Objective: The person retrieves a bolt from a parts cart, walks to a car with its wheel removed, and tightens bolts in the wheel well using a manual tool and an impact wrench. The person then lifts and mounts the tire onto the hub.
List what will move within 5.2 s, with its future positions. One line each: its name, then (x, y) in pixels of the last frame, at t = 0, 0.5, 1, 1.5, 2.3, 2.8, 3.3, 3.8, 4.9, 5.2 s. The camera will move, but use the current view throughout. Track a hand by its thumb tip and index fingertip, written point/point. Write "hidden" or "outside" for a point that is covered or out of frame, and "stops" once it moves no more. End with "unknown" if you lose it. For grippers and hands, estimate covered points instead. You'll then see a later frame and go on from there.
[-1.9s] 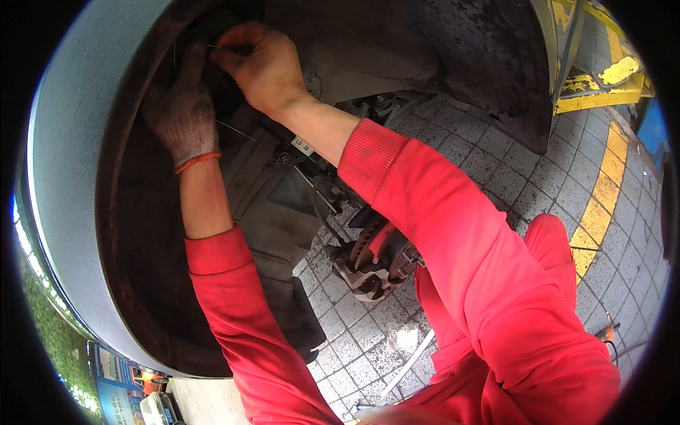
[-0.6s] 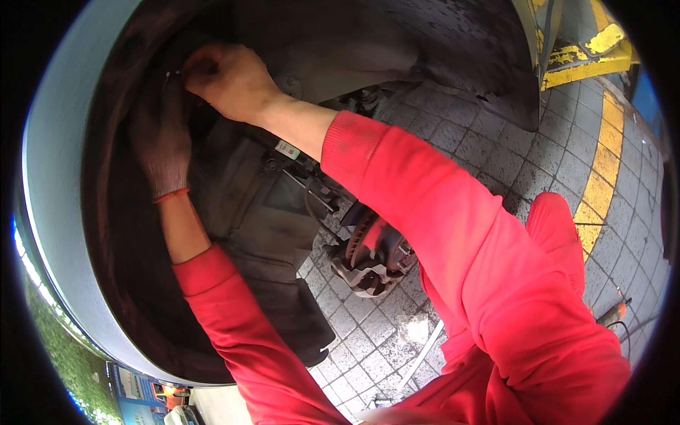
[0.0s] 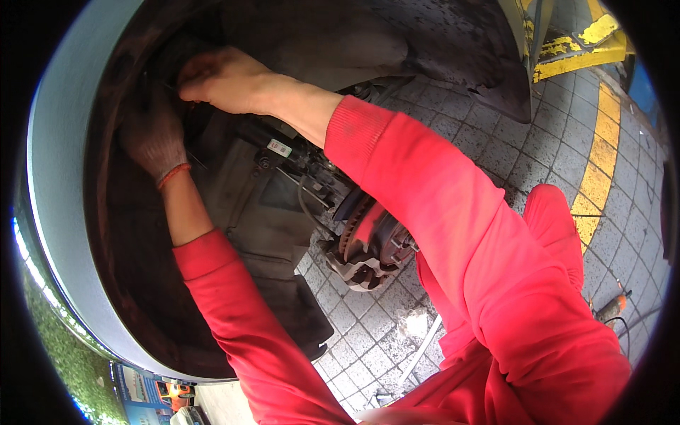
white zip tie: hidden hidden hidden hidden (230, 97) (210, 116) (200, 85) (204, 83) (204, 67) (209, 69)
left hand: (155, 79)/(141, 81) (157, 89)/(142, 82) (157, 94)/(143, 87) (172, 106)/(149, 95) (172, 141)/(152, 121) (148, 103)/(141, 81) (146, 98)/(139, 78) (144, 94)/(138, 74) (144, 96)/(137, 76) (148, 90)/(141, 70)
right hand: (177, 98)/(178, 92) (158, 92)/(161, 79) (156, 94)/(163, 89) (192, 87)/(197, 78) (228, 103)/(222, 111) (192, 102)/(195, 107) (192, 70)/(182, 79) (204, 67)/(192, 69) (181, 67)/(177, 73) (177, 71)/(170, 80)

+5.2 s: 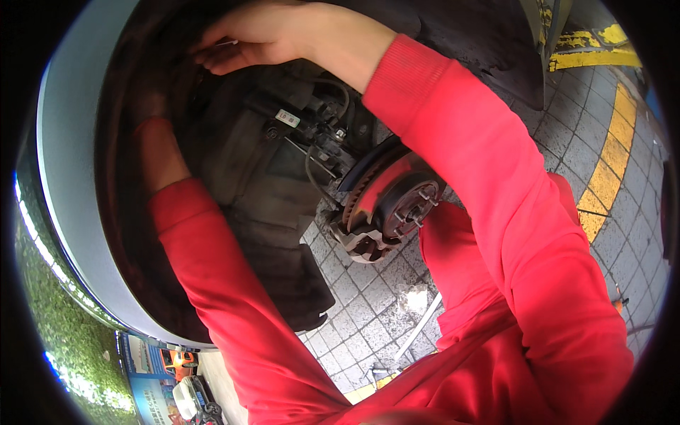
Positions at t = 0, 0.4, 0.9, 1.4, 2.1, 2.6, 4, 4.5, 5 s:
white zip tie: (218, 45) (201, 41) (183, 37) (171, 53) hidden hidden (195, 55) stops
left hand: (158, 66)/(149, 48) (156, 64)/(140, 49) (169, 60)/(145, 46) (166, 56)/(150, 49) (169, 52)/(163, 52) (183, 56)/(161, 44) (187, 67)/(179, 49) stops
right hand: (186, 48)/(179, 56) (191, 55)/(189, 53) (179, 56)/(183, 44) (175, 61)/(174, 48) (188, 32)/(183, 36) (177, 53)/(182, 46) (192, 48)/(189, 42) stops

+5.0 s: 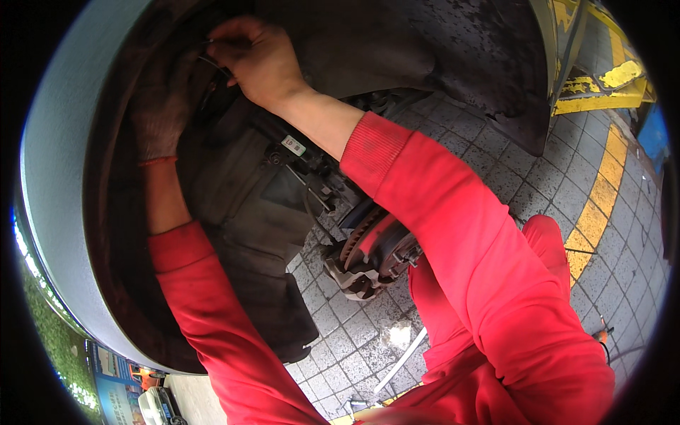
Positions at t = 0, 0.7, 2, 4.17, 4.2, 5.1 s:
white zip tie: (208, 61) (207, 62) (204, 63) (203, 75) (203, 75) (198, 87)
left hand: (198, 72)/(192, 47) (192, 77)/(188, 55) (196, 72)/(181, 49) (167, 78)/(185, 55) (166, 78)/(184, 55) (170, 72)/(187, 54)

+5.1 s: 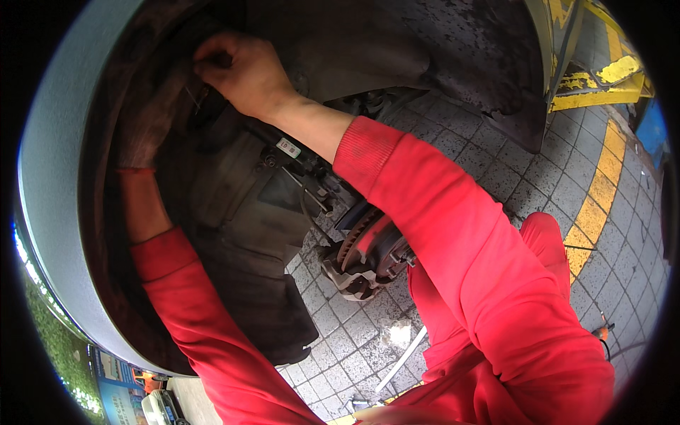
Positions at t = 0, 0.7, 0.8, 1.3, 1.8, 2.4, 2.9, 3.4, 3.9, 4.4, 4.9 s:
white zip tie: (191, 92) (199, 85) (199, 85) (199, 81) (200, 77) (188, 56) hidden hidden hidden hidden hidden
left hand: (164, 78)/(179, 59) (172, 84)/(183, 55) (185, 76)/(183, 48) (190, 68)/(188, 51) (188, 67)/(180, 47) (170, 78)/(159, 61) (179, 75)/(180, 61) (195, 57)/(181, 51) (188, 59)/(173, 54) (168, 70)/(157, 54) unknown
right hand: (197, 70)/(200, 56) (198, 62)/(206, 56) (199, 59)/(207, 57) (189, 55)/(194, 68) (198, 54)/(203, 67) (204, 55)/(206, 66) (165, 63)/(170, 79) (188, 43)/(191, 53) (189, 50)/(196, 60) (167, 59)/(176, 73) unknown

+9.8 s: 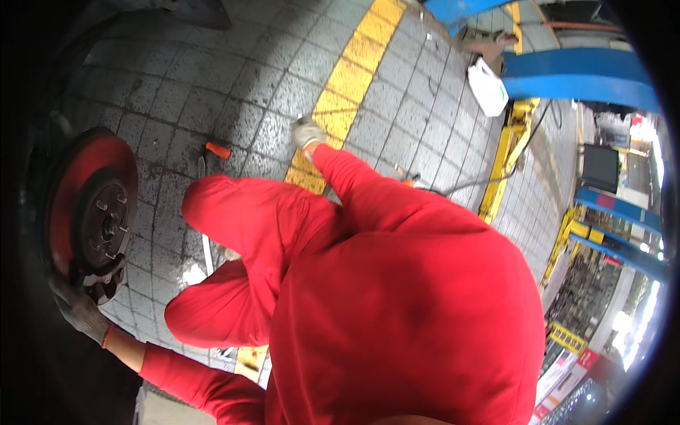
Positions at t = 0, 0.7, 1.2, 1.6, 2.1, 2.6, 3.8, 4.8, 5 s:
orange utility knife: hidden (358, 197) (358, 197) (353, 190) (207, 68) hidden hidden hidden hidden
right hand: (295, 127)/(300, 127) (371, 191)/(370, 194) (352, 218)/(356, 216) (360, 197)/(358, 198) (195, 121)/(192, 96) unknown

